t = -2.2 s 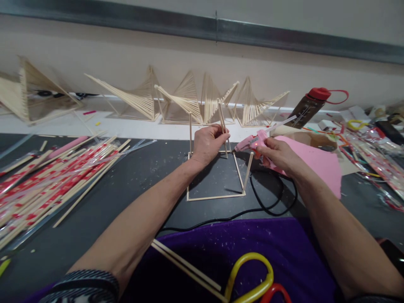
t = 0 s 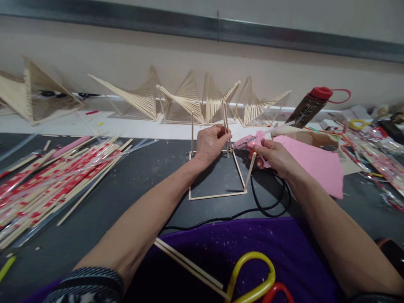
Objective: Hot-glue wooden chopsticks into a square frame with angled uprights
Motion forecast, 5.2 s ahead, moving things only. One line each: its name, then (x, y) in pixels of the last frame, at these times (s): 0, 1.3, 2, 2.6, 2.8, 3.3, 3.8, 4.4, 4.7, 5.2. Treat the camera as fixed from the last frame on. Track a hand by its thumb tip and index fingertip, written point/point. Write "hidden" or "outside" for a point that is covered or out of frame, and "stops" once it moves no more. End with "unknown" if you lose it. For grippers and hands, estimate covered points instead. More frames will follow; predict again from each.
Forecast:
pink hot glue gun: (254, 142) (304, 151) (306, 148) (315, 150) (309, 159) stops
right hand: (250, 146)/(252, 151) (315, 155)/(310, 159) (315, 169)/(306, 155) (316, 165)/(310, 158) (313, 165)/(316, 161) (245, 151)/(238, 150) (236, 154)/(234, 154) (235, 158)/(234, 157) (235, 158)/(233, 157) (238, 152)/(234, 152)

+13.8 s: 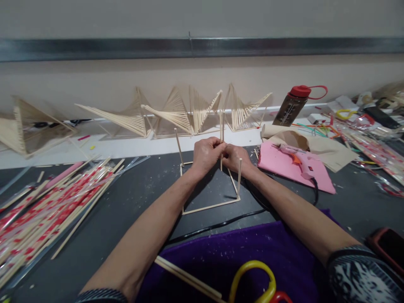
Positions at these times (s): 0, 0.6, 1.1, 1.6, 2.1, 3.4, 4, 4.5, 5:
pink hot glue gun: (300, 157) (300, 157) (300, 157) (300, 157) (300, 157) (299, 155) (322, 133) (288, 136) (268, 149)
wooden chopstick: (222, 141) (219, 140) (214, 144) (206, 155) (153, 76) (180, 92) (192, 103) (175, 110) (201, 133)
left hand: (225, 144)/(224, 150) (224, 144)/(224, 149) (222, 145)/(220, 142) (216, 152)/(210, 155) (176, 92)/(188, 98) (217, 127)/(222, 124) (218, 130)/(222, 132) (203, 119)/(207, 121) (217, 143)/(216, 141)
right hand: (222, 157)/(223, 156) (230, 152)/(225, 151) (232, 154)/(226, 154) (230, 152)/(227, 154) (233, 144)/(235, 148) (296, 159)/(303, 165) (320, 140)/(319, 145) (291, 143)/(281, 148) (269, 153)/(263, 163)

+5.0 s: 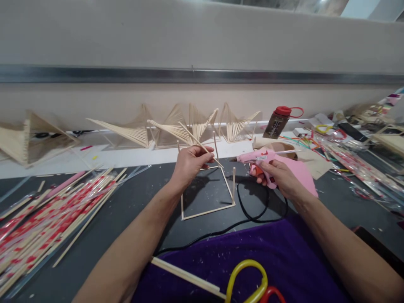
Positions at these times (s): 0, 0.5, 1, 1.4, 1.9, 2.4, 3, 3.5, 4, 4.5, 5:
pink hot glue gun: (258, 159) (248, 167) stops
left hand: (215, 154)/(214, 153) (215, 160)/(215, 159) (216, 161)/(215, 159) (217, 161)/(215, 160) (217, 161)/(215, 161) (216, 159)/(214, 159) (216, 160)/(214, 160) stops
right hand: (259, 162)/(254, 172) (248, 170)/(247, 180) (247, 170)/(249, 181) (248, 170)/(251, 182) (247, 170)/(256, 185) stops

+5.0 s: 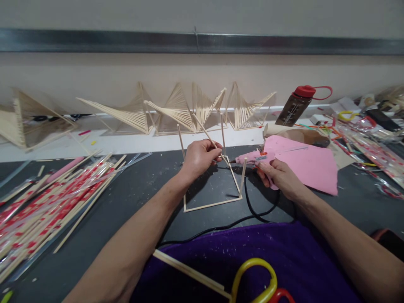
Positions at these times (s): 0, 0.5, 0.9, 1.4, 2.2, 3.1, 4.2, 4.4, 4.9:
pink hot glue gun: (258, 159) (265, 153) (300, 141) (302, 139) (297, 150) (300, 155) stops
wooden chopstick: (210, 138) (207, 136) (209, 137) (206, 133) (206, 137) (213, 141) (217, 141) stops
left hand: (222, 152)/(222, 151) (221, 148)/(220, 147) (223, 146)/(221, 148) (224, 145)/(220, 145) (216, 143)/(215, 143) (221, 149)/(221, 149) (224, 149)/(225, 150) stops
right hand: (257, 162)/(263, 178) (265, 158)/(262, 167) (303, 140)/(297, 145) (301, 154)/(296, 146) (298, 154)/(301, 160) (238, 156)/(234, 153) (229, 158)/(225, 156) stops

